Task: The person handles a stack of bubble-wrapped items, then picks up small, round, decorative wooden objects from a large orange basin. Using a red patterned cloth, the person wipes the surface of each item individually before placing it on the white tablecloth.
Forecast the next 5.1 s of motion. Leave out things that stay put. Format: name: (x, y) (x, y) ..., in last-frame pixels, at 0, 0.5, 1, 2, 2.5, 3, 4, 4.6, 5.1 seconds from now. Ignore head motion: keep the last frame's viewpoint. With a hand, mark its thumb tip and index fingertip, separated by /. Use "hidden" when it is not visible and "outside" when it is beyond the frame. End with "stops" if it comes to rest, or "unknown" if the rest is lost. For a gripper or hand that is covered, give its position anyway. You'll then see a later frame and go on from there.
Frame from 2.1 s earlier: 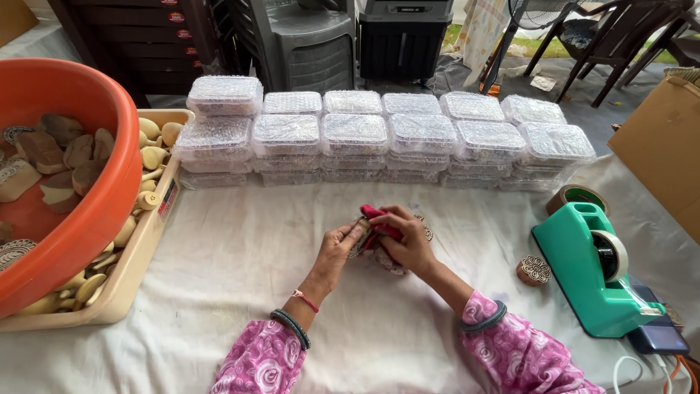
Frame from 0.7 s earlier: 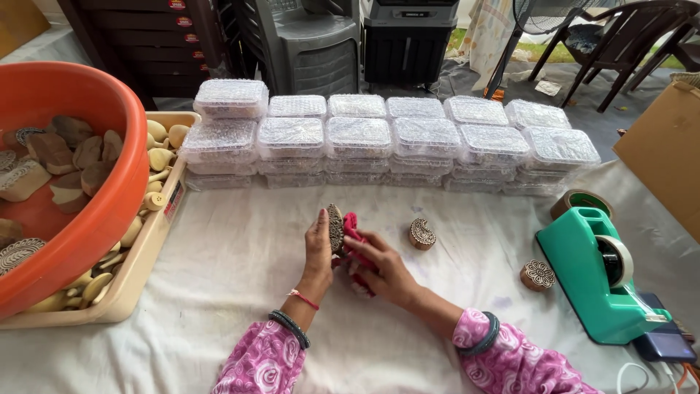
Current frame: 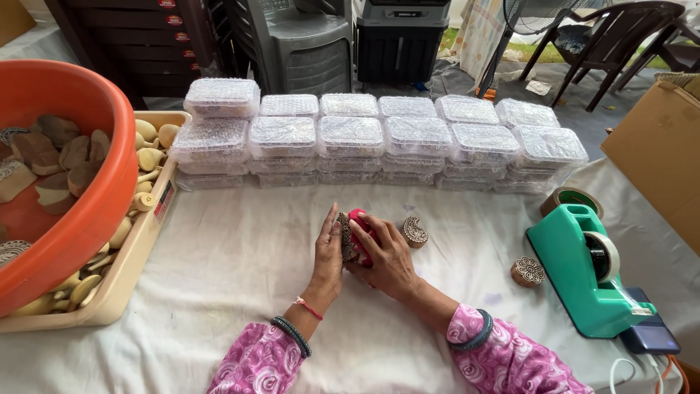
carved wooden printing block: (345, 235) (356, 224) (352, 226) (344, 213) (356, 220) (348, 221) (341, 228) (356, 223) (360, 224)
red patterned cloth: (360, 235) (386, 237) (371, 232) (355, 241) (374, 227) (375, 244) (361, 224) (376, 226) (373, 239)
left hand: (337, 222)/(337, 204) (352, 227)/(353, 220) (342, 224)/(350, 212) (335, 220)/(349, 217) (356, 228)/(359, 215) (346, 221)/(344, 221) (352, 230)/(345, 217) (357, 232)/(353, 214) (357, 233)/(353, 220)
right hand: (349, 266)/(351, 220) (376, 230)/(378, 212) (368, 244)/(370, 207) (363, 261)/(350, 242) (358, 247)/(369, 208) (363, 245)/(370, 229) (368, 261)/(353, 228) (375, 243)/(364, 214) (376, 233)/(372, 208)

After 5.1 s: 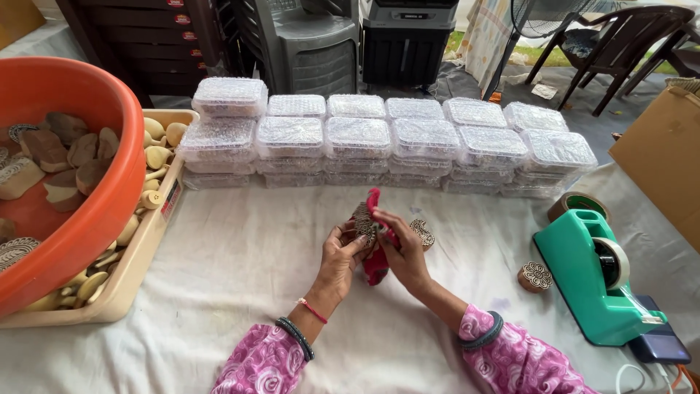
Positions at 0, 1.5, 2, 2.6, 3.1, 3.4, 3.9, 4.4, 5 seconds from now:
red patterned cloth: (377, 241) (381, 247) (392, 248) (386, 253) (377, 259) (375, 260) (380, 258) (378, 265) (385, 257)
left hand: (362, 234)/(357, 221) (347, 222)/(345, 215) (370, 238)/(365, 234) (367, 236)/(364, 221) (363, 239)/(357, 216) (365, 243)/(361, 221) (368, 245)/(365, 219) (360, 235)/(361, 221) (359, 229)/(369, 229)
right hand: (380, 234)/(377, 210) (370, 246)/(374, 220) (394, 233)/(390, 210) (393, 244)/(384, 207) (379, 252)/(363, 228) (377, 248)/(365, 226) (385, 244)/(376, 226) (378, 256)/(369, 235) (384, 238)/(382, 222)

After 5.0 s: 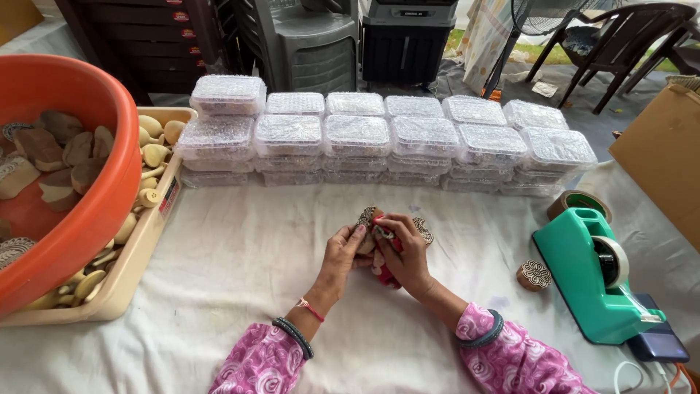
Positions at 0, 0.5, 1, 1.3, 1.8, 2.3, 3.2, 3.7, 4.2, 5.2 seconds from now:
carved wooden printing block: (366, 224) (357, 224) (368, 231) (356, 231) (360, 236) (339, 229) (354, 231) (355, 233) (352, 237) (356, 235)
red patterned cloth: (384, 254) (372, 262) (386, 259) (382, 266) (377, 268) (374, 259) (357, 264) (358, 265) (369, 256) (371, 256)
left hand: (357, 226)/(367, 226) (344, 223)/(355, 228) (360, 228)/(355, 218) (351, 222)/(358, 215) (358, 225)/(366, 219) (324, 220)/(334, 208) (343, 226)/(354, 215) (344, 227)/(355, 215) (347, 228)/(356, 214) (363, 244)/(343, 198)
right hand: (382, 235)/(381, 219) (370, 263)/(357, 243) (385, 224)/(382, 216) (375, 236)/(371, 227) (373, 240)/(374, 226) (372, 258)/(360, 226) (363, 268)/(349, 246) (362, 272)/(349, 249) (372, 260)/(360, 232) (371, 262)/(356, 239)

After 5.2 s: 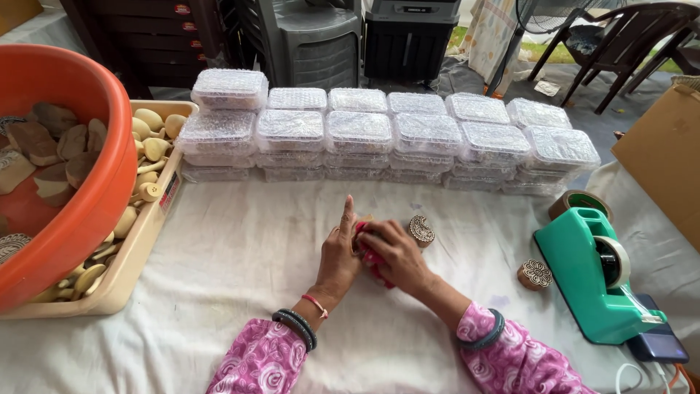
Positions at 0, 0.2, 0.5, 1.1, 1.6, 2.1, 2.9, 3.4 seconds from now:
red patterned cloth: (373, 255) (373, 255) (385, 242) (392, 249) (382, 255) (382, 255) (383, 244) (384, 252)
left hand: (365, 242)/(346, 196) (365, 243)/(348, 196) (363, 236)/(345, 196) (359, 224)/(366, 225) (356, 222)/(363, 214) (351, 220)/(349, 216) (359, 228)/(353, 223) (356, 220)/(373, 236)
right hand: (373, 261)/(358, 238) (376, 254)/(364, 231) (383, 248)/(372, 230) (388, 231)/(381, 216) (380, 244)/(375, 222) (367, 247)/(374, 216) (382, 243)/(374, 217) (387, 240)/(380, 207)

